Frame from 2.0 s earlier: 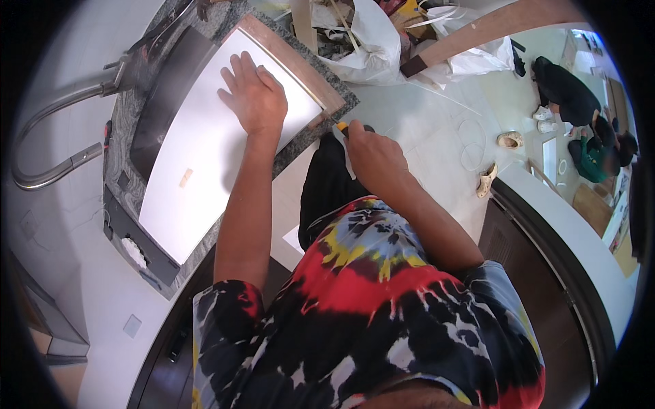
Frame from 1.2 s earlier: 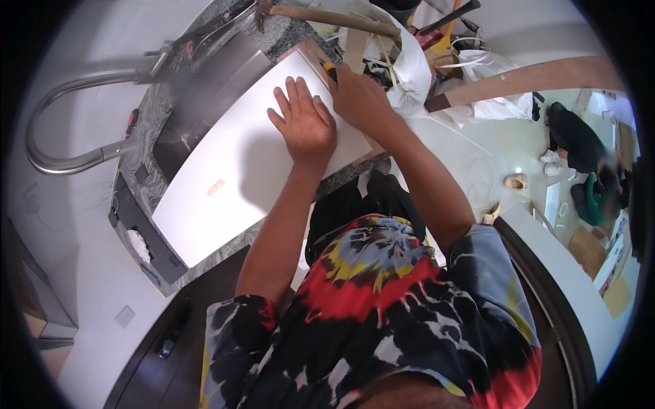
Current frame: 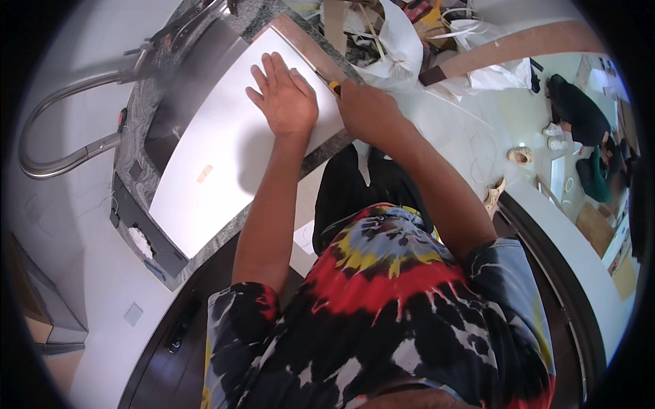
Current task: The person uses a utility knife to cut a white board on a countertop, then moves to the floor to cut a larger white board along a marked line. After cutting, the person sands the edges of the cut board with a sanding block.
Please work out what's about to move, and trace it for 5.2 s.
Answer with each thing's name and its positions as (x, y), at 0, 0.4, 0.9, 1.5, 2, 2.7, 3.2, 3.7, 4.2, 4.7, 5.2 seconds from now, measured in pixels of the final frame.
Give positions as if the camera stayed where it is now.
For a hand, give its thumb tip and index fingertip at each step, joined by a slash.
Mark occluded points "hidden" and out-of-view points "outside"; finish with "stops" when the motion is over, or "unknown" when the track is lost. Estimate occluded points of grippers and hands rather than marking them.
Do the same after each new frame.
yellow and black utility knife: (335, 88) (371, 137) (373, 99) (289, 34) (292, 36) (373, 133) (385, 127) (295, 34) (288, 30) (359, 113) (384, 124)
right hand: (343, 98)/(349, 93) (375, 149)/(386, 150) (368, 114)/(381, 113) (298, 54)/(309, 45) (304, 59)/(311, 53) (377, 147)/(386, 145) (383, 138)/(394, 135) (299, 47)/(314, 45) (298, 50)/(305, 43) (367, 128)/(375, 124) (381, 135)/(393, 135)

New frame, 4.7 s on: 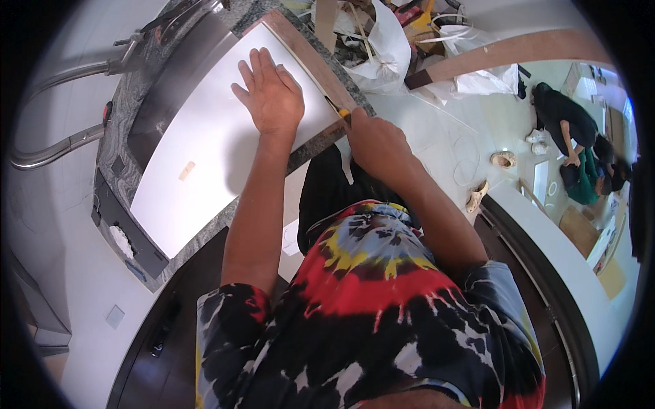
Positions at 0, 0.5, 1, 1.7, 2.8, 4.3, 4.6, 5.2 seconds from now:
yellow and black utility knife: (345, 115) (369, 126) (279, 30) (324, 90) (358, 24) outside stops
white laminated board: (223, 139) (223, 139) (223, 139) (223, 139) (223, 139) (211, 161) (206, 167) (216, 195)
left hand: (279, 70)/(260, 52) (277, 69)/(260, 51) (284, 71)/(262, 52) (279, 75)/(258, 57) (294, 70)/(274, 52) (327, 136)/(287, 108) (292, 156)/(281, 124) (296, 209)/(293, 175)
right hand: (352, 130)/(360, 127) (366, 137)/(378, 137) (284, 57)/(296, 43) (333, 101)/(337, 98) (354, 54)/(372, 42) (221, 70)/(237, 53) (202, 72)/(232, 56) (200, 16)/(195, 4)

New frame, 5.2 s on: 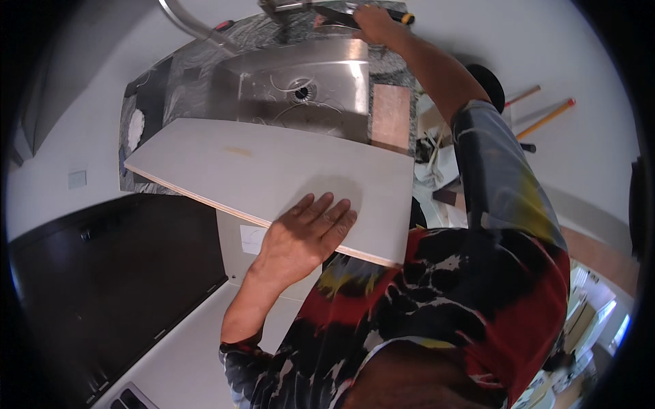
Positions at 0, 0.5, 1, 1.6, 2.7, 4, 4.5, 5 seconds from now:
white laminated board: (281, 179) (313, 149) (351, 148) (349, 149) (338, 142) (338, 150) (348, 147) (354, 138)
metal hand plane: (346, 20) (516, 151) (507, 178) (477, 155) (454, 149) (432, 169) (469, 129) (417, 188)
left hand: (334, 234)/(350, 213) (394, 172)/(406, 151) (425, 159)/(417, 120) (430, 145)/(446, 82) (423, 138)/(421, 97) (417, 148)/(411, 109) (417, 144)/(405, 104) (415, 143)/(400, 103)
right hand: (356, 36)/(361, 22) (513, 156)/(501, 138) (496, 188)/(501, 166) (453, 171)/(467, 157) (436, 170)/(448, 153) (421, 189)/(427, 179) (460, 165)/(473, 149) (418, 204)/(425, 191)

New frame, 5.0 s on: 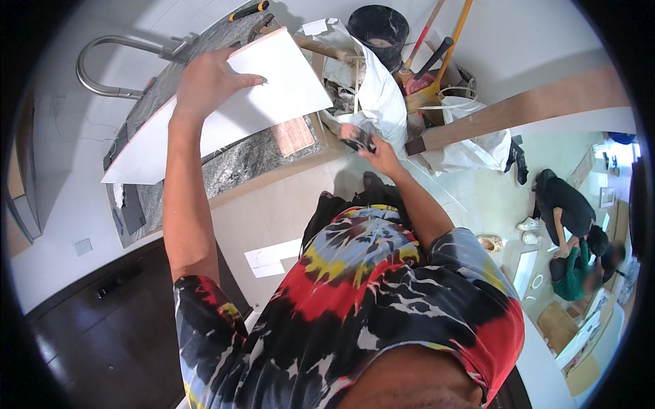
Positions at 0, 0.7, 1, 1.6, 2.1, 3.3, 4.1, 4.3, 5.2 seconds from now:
white laminated board: (220, 110) (204, 176) (194, 179) (189, 154) (171, 158) (179, 141) (215, 112) stops
metal hand plane: (356, 138) (341, 36) (253, 26) (227, 34) hidden (234, 31) stops
dark sanding block: hidden hidden (136, 130) (136, 130) (136, 130) (296, 23) (327, 95) (320, 90) (313, 79)
left hand: (260, 84)/(238, 65) (273, 174)/(272, 163) (277, 171)/(276, 159) (282, 119)/(282, 113) (215, 132)/(214, 107) (217, 121)/(211, 102) (250, 98)/(224, 84) stops
right hand: (360, 151)/(364, 136) (332, 50)/(337, 27) (252, 33)/(250, 18) (212, 42)/(202, 37) (127, 138)/(128, 134) (325, 68)/outside (318, 113)/(334, 79) (314, 119)/(329, 82) (304, 113)/(317, 64)

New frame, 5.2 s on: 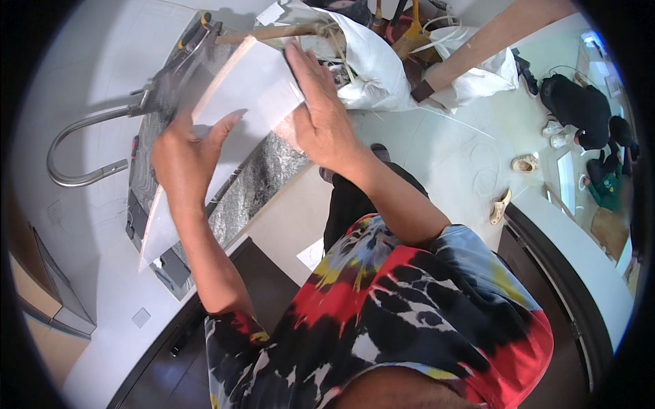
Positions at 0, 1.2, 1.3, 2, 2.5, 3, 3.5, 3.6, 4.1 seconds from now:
white laminated board: (210, 143) (204, 193) (209, 197) (271, 205) (252, 197) (244, 200) (255, 194) (256, 193) (244, 214)
dark sanding block: (296, 67) (370, 112) (379, 106) (397, 117) (393, 86) (244, 112) (238, 88) (241, 87) hidden
left hand: (237, 118)/(202, 119) (256, 143)/(230, 140) (263, 149)/(240, 144) (344, 198)/(340, 176) (323, 174)/(318, 151) (291, 200)/(272, 180) (242, 168)/(232, 158) (241, 166)/(236, 161) (230, 199)/(217, 204)
right hand: (302, 106)/(293, 49) (362, 119)/(355, 93) (372, 118)/(369, 97) (392, 125)/(386, 116) (388, 90)/(386, 73) (242, 111)/(245, 99) (230, 98)/(229, 84) (235, 101)/(231, 86) (250, 98)/(236, 74)

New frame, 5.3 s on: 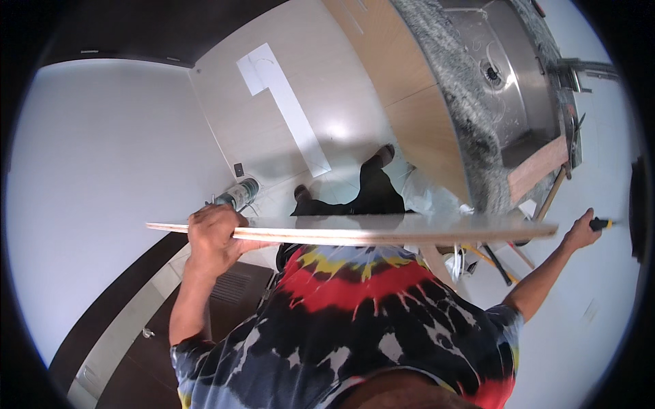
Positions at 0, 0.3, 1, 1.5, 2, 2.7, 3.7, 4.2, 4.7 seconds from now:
yellow and black utility knife: (602, 223) (444, 220) (342, 215) (333, 176) (314, 131) (352, 124) (335, 102) stops
white laminated board: (348, 229) (278, 147) (281, 179) (294, 164) (291, 127) (292, 125) (289, 120) (287, 115) (282, 104)
left hand: (268, 243)/(234, 230) (215, 211)/(205, 213) (249, 177)/(255, 183) (272, 152)/(273, 160) (268, 130)/(269, 138) (290, 138)/(278, 135) (308, 123)/(290, 114) (287, 91)/(281, 83) (280, 76)/(276, 71)
right hand: (591, 208)/(591, 217) (423, 223)/(426, 213) (329, 220)/(332, 218) (326, 178)/(331, 180) (311, 136)/(316, 139) (351, 130)/(355, 125) (336, 108)/(340, 101) (333, 107)/(337, 100) (328, 103)/(333, 98)

